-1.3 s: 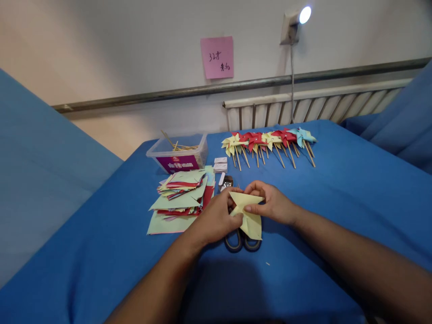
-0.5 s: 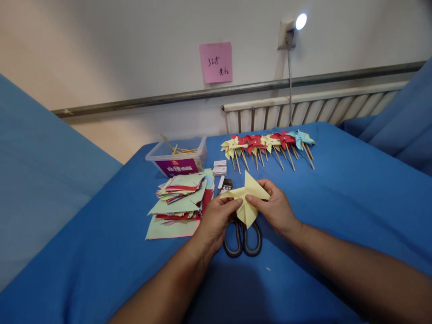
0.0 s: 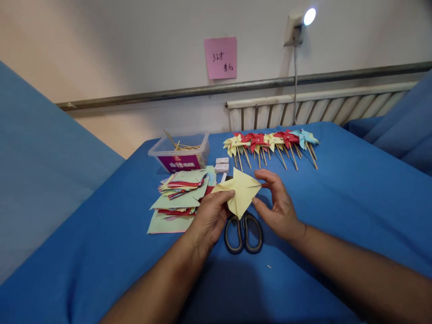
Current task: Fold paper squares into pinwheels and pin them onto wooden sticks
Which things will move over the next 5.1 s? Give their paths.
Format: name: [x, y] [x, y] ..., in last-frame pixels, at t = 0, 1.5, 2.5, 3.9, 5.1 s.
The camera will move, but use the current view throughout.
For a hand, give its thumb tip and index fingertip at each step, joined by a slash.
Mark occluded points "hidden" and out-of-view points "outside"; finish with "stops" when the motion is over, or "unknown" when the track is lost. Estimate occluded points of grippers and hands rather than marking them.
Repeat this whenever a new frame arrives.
yellow paper pinwheel: [240, 191] [243, 196] [247, 201] [247, 197] [242, 193]
left hand: [239, 192]/[240, 185] [247, 198]/[246, 197] [248, 204]/[251, 200] [249, 197]/[250, 192] [246, 195]/[245, 191]
right hand: [254, 200]/[256, 177] [248, 199]/[249, 201] [255, 186]/[255, 178] [248, 195]/[253, 188] [250, 201]/[253, 204]

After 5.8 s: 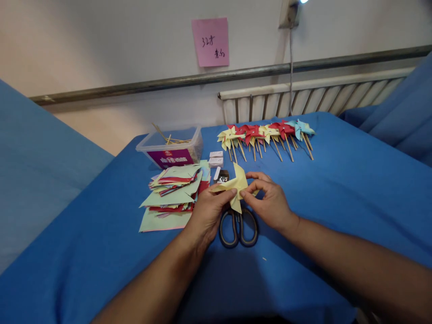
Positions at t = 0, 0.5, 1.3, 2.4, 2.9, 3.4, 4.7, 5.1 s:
yellow paper pinwheel: [237, 187] [237, 188] [237, 188] [241, 194] [239, 191] [203, 171] stops
left hand: [241, 191]/[238, 185] [241, 189]/[239, 186] [241, 190]/[240, 185] [245, 199]/[242, 195] [238, 191]/[234, 189] [205, 173]/[200, 171] [207, 174]/[203, 172] [207, 175]/[203, 173]
right hand: [243, 192]/[246, 198] [243, 193]/[246, 198] [242, 192]/[245, 199] [241, 190]/[245, 181] [247, 183]/[247, 178] [240, 189]/[235, 188] [221, 177]/[221, 180] [221, 174]/[223, 177]

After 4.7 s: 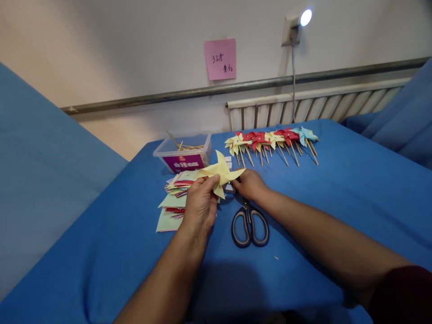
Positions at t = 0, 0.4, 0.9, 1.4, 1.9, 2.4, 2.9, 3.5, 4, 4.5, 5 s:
yellow paper pinwheel: [221, 173] [221, 173] [221, 173] [232, 179] [237, 180] [239, 180] [239, 181] [241, 183] [248, 184] stops
small metal pin: hidden hidden hidden hidden hidden hidden hidden [261, 172] [250, 190] stops
left hand: [223, 175]/[218, 173] [223, 176]/[218, 174] [223, 176]/[219, 174] [233, 180]/[229, 179] [238, 181]/[233, 181] [240, 181]/[235, 181] [240, 182]/[235, 182] [241, 184]/[235, 184] [251, 189]/[248, 187] stops
right hand: [232, 179]/[231, 182] [231, 176]/[233, 179] [229, 178]/[230, 181] [251, 190]/[251, 192] [260, 193]/[256, 194] [258, 194]/[255, 196] [260, 189]/[260, 191] [264, 175]/[263, 176] [256, 191]/[254, 193] stops

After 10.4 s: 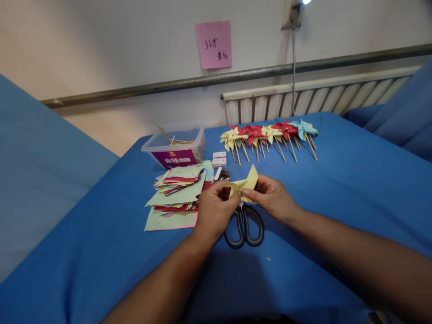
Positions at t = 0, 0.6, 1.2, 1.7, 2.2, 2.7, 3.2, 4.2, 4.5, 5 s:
yellow paper pinwheel: [244, 186] [245, 187] [244, 186] [242, 186] [244, 178] [234, 175] [242, 190] [242, 195] stops
left hand: [243, 192]/[240, 189] [245, 192]/[241, 190] [245, 191]/[241, 187] [246, 190]/[238, 185] [246, 191]/[244, 184] [241, 186]/[237, 177] [242, 188]/[242, 190] stops
right hand: [241, 192]/[241, 185] [242, 191]/[244, 186] [243, 188]/[243, 185] [243, 191]/[241, 185] [253, 184]/[251, 184] [241, 199]/[234, 184] [249, 191]/[249, 179] [245, 184]/[250, 193] [262, 162]/[265, 161] [173, 143]/[174, 140]

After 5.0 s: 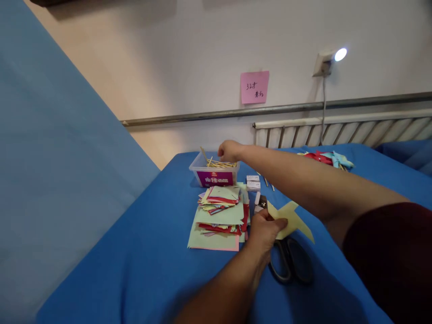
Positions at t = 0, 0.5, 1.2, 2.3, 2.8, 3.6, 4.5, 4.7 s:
yellow paper pinwheel: [288, 221] [282, 223] [286, 213] [284, 199] [289, 199] [292, 201] stops
wooden stick: hidden hidden [281, 184] [311, 222] [310, 231] stops
left hand: [292, 222]/[285, 213] [293, 221]/[288, 214] [289, 215]/[283, 209] [292, 203]/[281, 197] [298, 205]/[286, 198] [296, 208]/[287, 203] [295, 208]/[288, 205] [294, 208]/[288, 207]

